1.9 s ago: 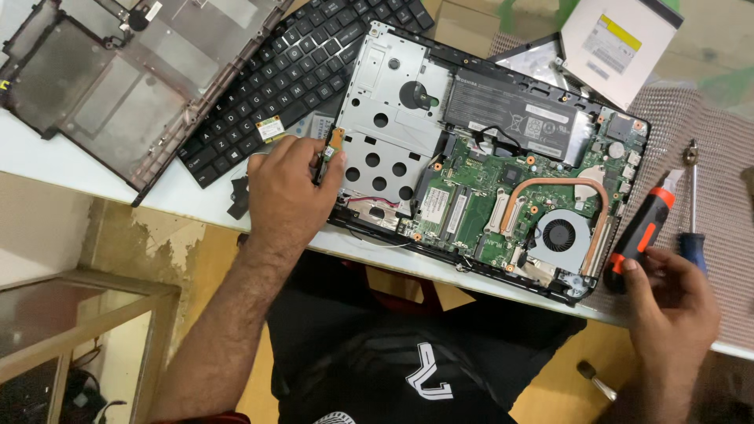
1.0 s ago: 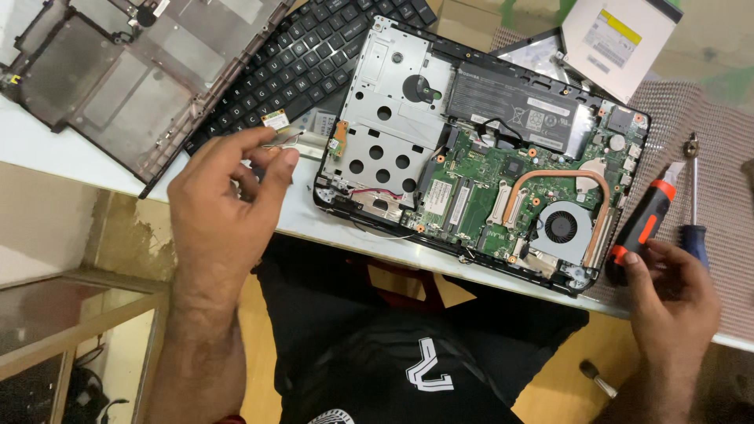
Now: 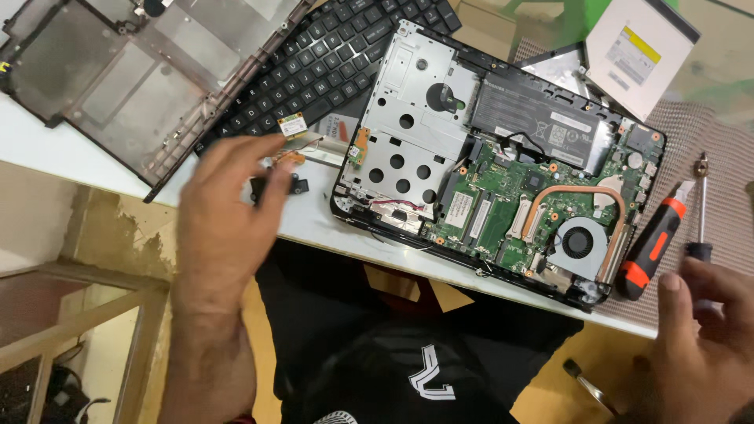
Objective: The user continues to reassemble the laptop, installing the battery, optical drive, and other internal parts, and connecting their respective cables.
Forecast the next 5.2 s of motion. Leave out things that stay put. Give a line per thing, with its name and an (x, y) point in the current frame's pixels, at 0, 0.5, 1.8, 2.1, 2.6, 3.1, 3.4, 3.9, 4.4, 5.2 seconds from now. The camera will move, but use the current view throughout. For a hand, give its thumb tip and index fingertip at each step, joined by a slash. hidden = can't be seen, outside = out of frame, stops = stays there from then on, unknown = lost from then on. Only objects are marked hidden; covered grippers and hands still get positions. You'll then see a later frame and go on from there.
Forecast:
small Wi-Fi card with white label: (292, 124) (286, 126) (237, 152) (241, 175) (250, 167) hidden hidden hidden hidden (250, 144)
orange and green circuit board: (358, 147) (358, 147) (358, 147) (358, 147) (358, 147) (358, 147) (357, 152) (341, 133) (319, 135) (314, 130)
small orange circuit board: (290, 158) (290, 158) (290, 158) (280, 161) (335, 155) (399, 149) (401, 151) (390, 158) (357, 148) (353, 148)
left hand: (291, 170)/(285, 143) (280, 152)/(272, 123) (253, 174)/(228, 149) (259, 190)/(234, 169) (268, 180)/(243, 162) (343, 189)/(335, 139) (360, 183)/(367, 135) (349, 164)/(348, 111) (324, 162)/(315, 110) (343, 180)/(333, 151)
right hand: (672, 287)/(689, 277) (431, 218)/(431, 192) (326, 170)/(322, 133) (294, 170)/(294, 162) (336, 129)/(322, 123) (407, 171)/(397, 135) (409, 172)/(395, 137) (396, 169)/(396, 161) (368, 160)/(366, 160) (364, 160)/(363, 157)

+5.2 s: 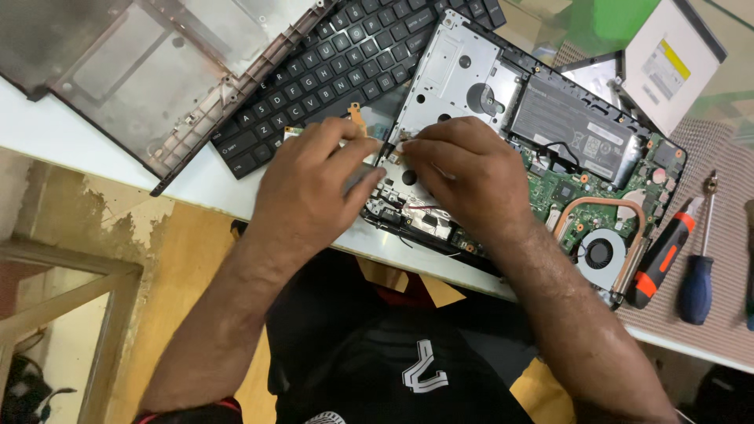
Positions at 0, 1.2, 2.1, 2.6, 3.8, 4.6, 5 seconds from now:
orange and green circuit board: (355, 122) (342, 82) (398, 172) (416, 185) (404, 184) (395, 153) (435, 156)
small orange circuit board: (399, 146) (464, 123) stops
left hand: (384, 179)/(376, 148) (332, 99)/(337, 79) (364, 168)/(384, 172) (396, 196)/(408, 179) (383, 197)/(389, 186) (372, 191)/(369, 175) (372, 179)/(374, 160)
right hand: (409, 160)/(408, 157) (468, 136)/(469, 122) (397, 211)/(398, 150) (421, 225)/(422, 157) (405, 219)/(412, 155) (393, 173)/(408, 130) (423, 180)/(436, 139)

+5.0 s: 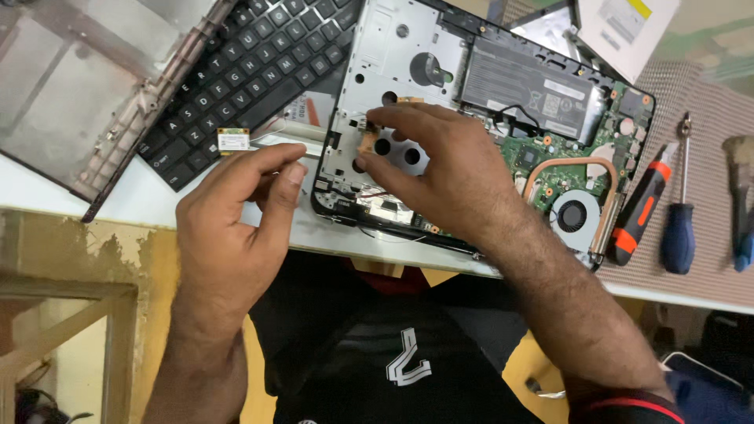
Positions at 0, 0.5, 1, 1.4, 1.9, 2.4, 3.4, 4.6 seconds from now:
orange and green circuit board: (368, 143) (359, 161) (340, 166) (330, 141) (324, 135) (329, 137) (334, 141) (339, 142)
left hand: (298, 178)/(300, 157) (358, 188)/(345, 159) (340, 174)/(340, 171) (292, 185)/(301, 161) (317, 180)/(320, 152) (319, 180)/(320, 152) (336, 178)/(323, 154) (344, 172)/(337, 170)
right hand: (360, 170)/(370, 123) (366, 139)/(354, 157) (335, 193)/(341, 141) (335, 186)/(333, 135) (334, 177)/(334, 142) (340, 171)/(338, 146) (347, 158)/(339, 130) (358, 144)/(351, 127)

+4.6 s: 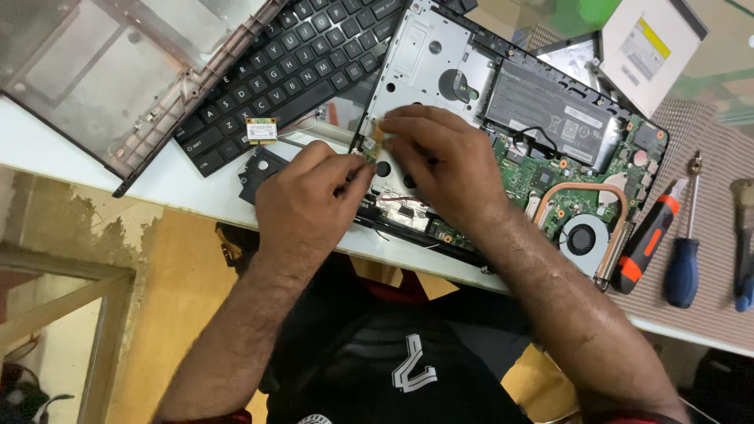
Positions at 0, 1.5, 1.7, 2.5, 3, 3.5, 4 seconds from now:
blue-handled screwdriver: (687, 236) (687, 236) (687, 236) (687, 236) (753, 262) (508, 351) (507, 360)
left hand: (370, 172)/(363, 170) (372, 175)/(351, 146) (384, 179)/(349, 134) (250, 265)/(258, 226) (534, 372)/(530, 348) (493, 347)/(495, 302) (499, 352)/(503, 328)
right hand: (389, 146)/(384, 130) (398, 146)/(379, 116) (409, 148)/(392, 120) (720, 291)/(747, 276) (712, 318)/(717, 301) (526, 394)/(518, 357) (510, 395)/(520, 366)

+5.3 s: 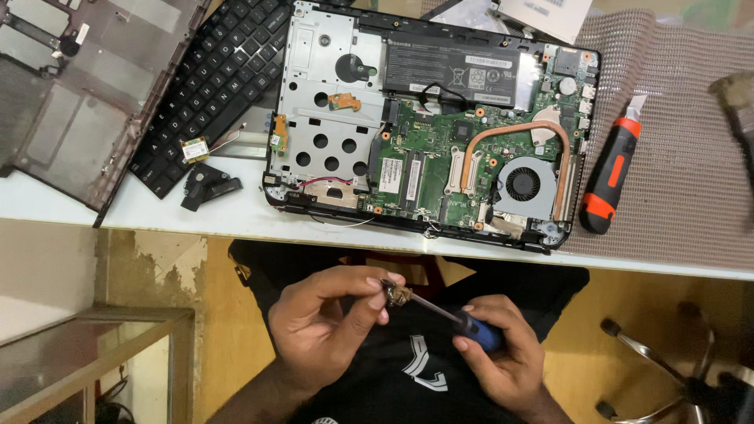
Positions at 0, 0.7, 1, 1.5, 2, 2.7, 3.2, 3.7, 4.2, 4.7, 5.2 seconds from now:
blue-handled screwdriver: (452, 317) (451, 311) (452, 308) (445, 318) (436, 320) (431, 317) (426, 318) (428, 325) (427, 326) (424, 326) (430, 320)
left hand: (381, 303)/(380, 296) (392, 302)/(383, 290) (392, 297)/(381, 284) (370, 296)/(376, 290) (352, 309)/(357, 292) (354, 308)/(351, 294) (353, 304)/(342, 292) (349, 307)/(346, 304) (346, 290)/(347, 287) (346, 291)/(347, 287) (342, 278)/(344, 273)
right hand: (461, 344)/(470, 322) (460, 338)/(472, 318) (462, 337)/(474, 316) (458, 349)/(463, 323) (452, 350)/(454, 326) (448, 350)/(445, 323) (444, 350)/(438, 326) (451, 354)/(437, 341) (451, 354)/(437, 341) (449, 352)/(438, 340) (461, 352)/(459, 324)

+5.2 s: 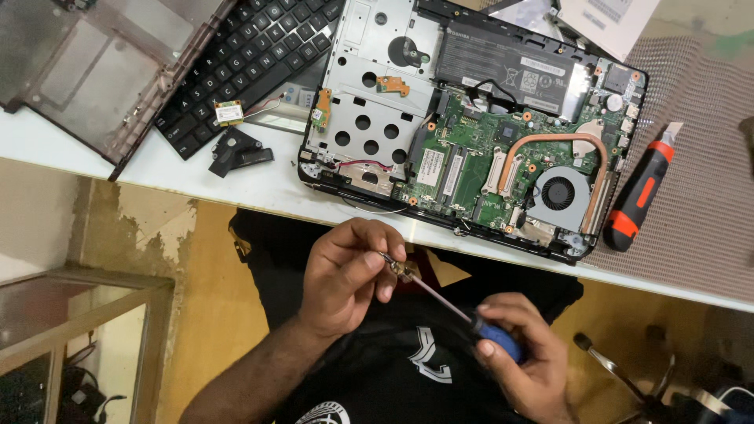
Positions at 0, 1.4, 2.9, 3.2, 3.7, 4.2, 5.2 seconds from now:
blue-handled screwdriver: (464, 317) (537, 211) (420, 40) (414, 39) (387, 28) (390, 28) (458, 45)
left hand: (383, 264)/(383, 260) (315, 206)/(302, 190) (328, 114)/(320, 105) (329, 113)/(320, 105) (329, 115)/(317, 107) (332, 116)/(321, 102) (337, 115)/(320, 95)
right hand: (485, 351)/(484, 324) (600, 238)/(595, 213) (439, 30)/(476, 1) (429, 35)/outside (388, 31)/outside (396, 22)/outside (493, 28)/outside

